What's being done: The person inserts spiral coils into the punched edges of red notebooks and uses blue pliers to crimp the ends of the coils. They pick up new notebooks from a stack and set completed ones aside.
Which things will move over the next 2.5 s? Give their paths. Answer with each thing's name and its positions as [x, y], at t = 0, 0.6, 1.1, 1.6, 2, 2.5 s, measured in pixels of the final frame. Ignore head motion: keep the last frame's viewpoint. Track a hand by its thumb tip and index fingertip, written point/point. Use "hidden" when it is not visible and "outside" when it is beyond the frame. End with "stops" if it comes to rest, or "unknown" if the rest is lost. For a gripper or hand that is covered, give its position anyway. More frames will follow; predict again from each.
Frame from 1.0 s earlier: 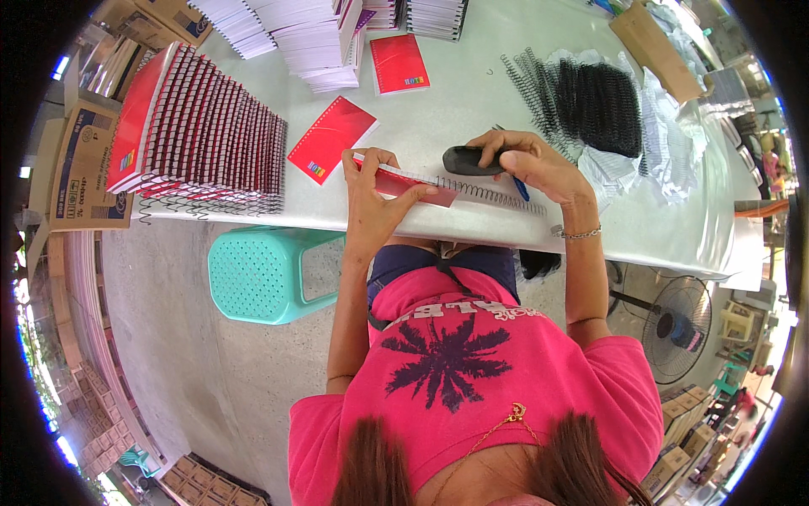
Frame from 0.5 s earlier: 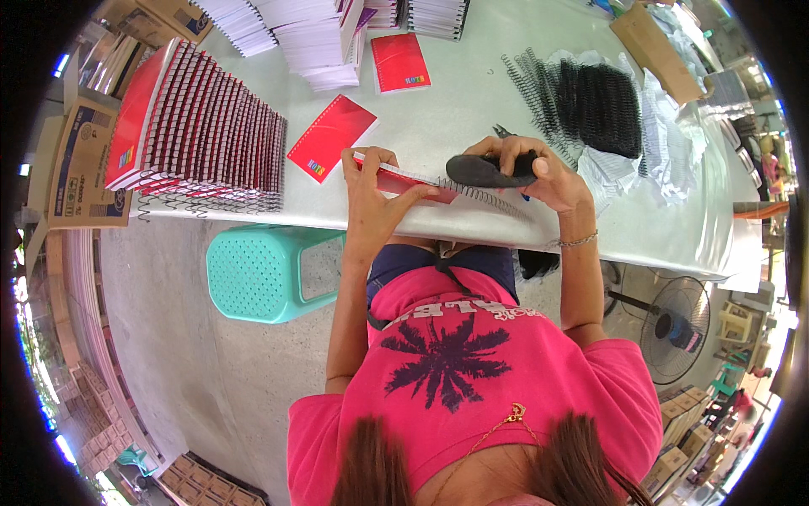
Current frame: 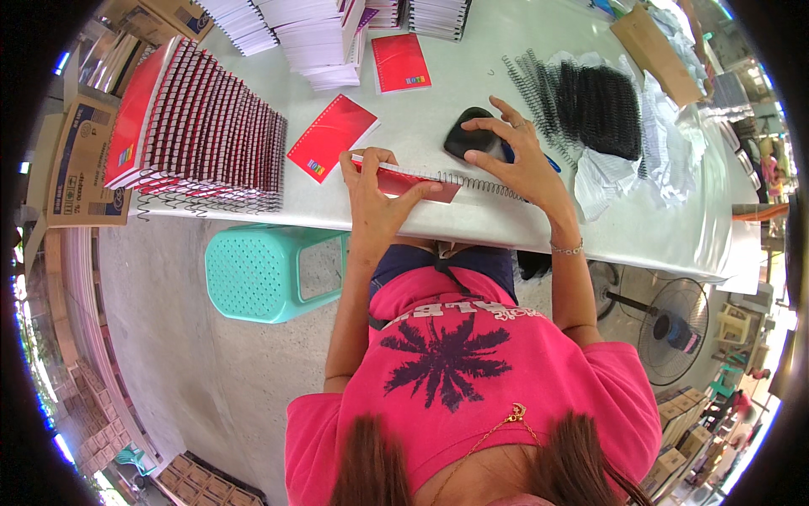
black spiral coil: [483, 186] [484, 172] [484, 176] [477, 172] [468, 171] [462, 180]
left hand: [430, 188]/[387, 162] [426, 182]/[387, 167] [424, 184]/[388, 168] [421, 185]/[389, 166] [416, 183]/[362, 154] [415, 187]/[364, 153]
right hand: [470, 156]/[473, 136] [444, 176]/[440, 167] [443, 178]/[441, 172] [434, 178]/[434, 172] [429, 181]/[431, 172] [430, 195]/[432, 189]

